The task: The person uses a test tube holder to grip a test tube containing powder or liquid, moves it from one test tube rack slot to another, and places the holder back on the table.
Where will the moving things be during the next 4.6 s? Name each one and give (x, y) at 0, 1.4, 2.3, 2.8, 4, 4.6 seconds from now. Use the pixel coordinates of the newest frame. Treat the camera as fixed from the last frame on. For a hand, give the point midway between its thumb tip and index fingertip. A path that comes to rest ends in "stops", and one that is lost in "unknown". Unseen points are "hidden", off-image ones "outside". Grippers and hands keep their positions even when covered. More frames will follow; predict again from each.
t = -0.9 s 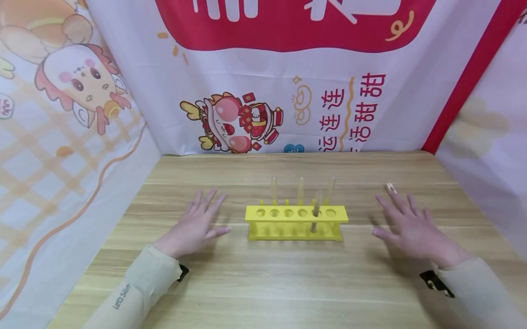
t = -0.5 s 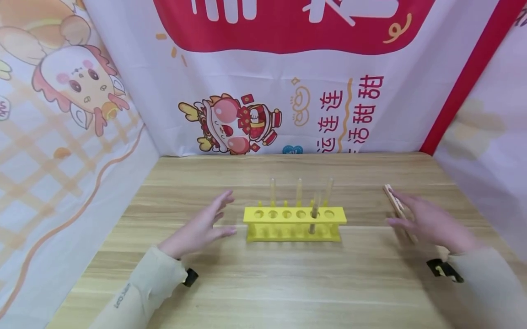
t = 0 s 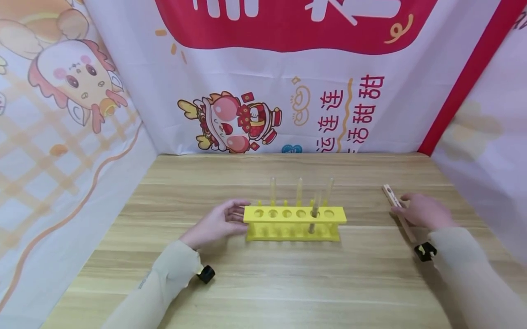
wooden test tube holder: (398, 207) (393, 172) (347, 184) (346, 187) (337, 203) (336, 205)
left hand: (245, 216) (257, 223) stops
right hand: (391, 205) (397, 182) (354, 194) (350, 195) (342, 208) (340, 211)

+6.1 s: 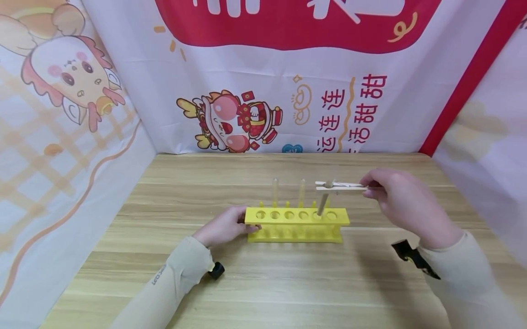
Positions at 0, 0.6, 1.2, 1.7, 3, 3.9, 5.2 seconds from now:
wooden test tube holder: (353, 186) (352, 170) (342, 170) (335, 179) (328, 193) (326, 204) (325, 210)
test tube with dark powder: (327, 190) (325, 175) (314, 174) (309, 183) (305, 197) (304, 206) (303, 209)
right hand: (358, 190) (359, 176) (348, 173) (342, 182) (334, 196) (331, 205) (330, 210)

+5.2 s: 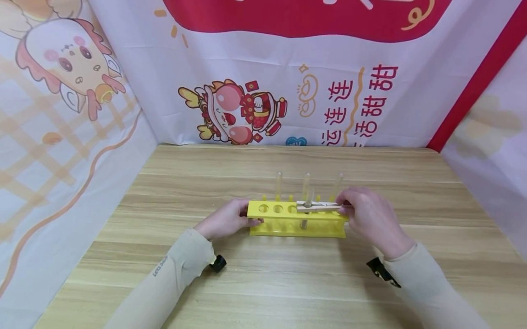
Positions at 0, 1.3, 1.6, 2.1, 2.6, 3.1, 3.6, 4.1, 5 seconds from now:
wooden test tube holder: (329, 207) (344, 177) (364, 158) (400, 146) (416, 155) (419, 172) (420, 185) (420, 196) (417, 200)
right hand: (335, 207) (351, 180) (371, 163) (407, 153) (421, 164) (420, 181) (420, 194) (421, 207) (413, 212)

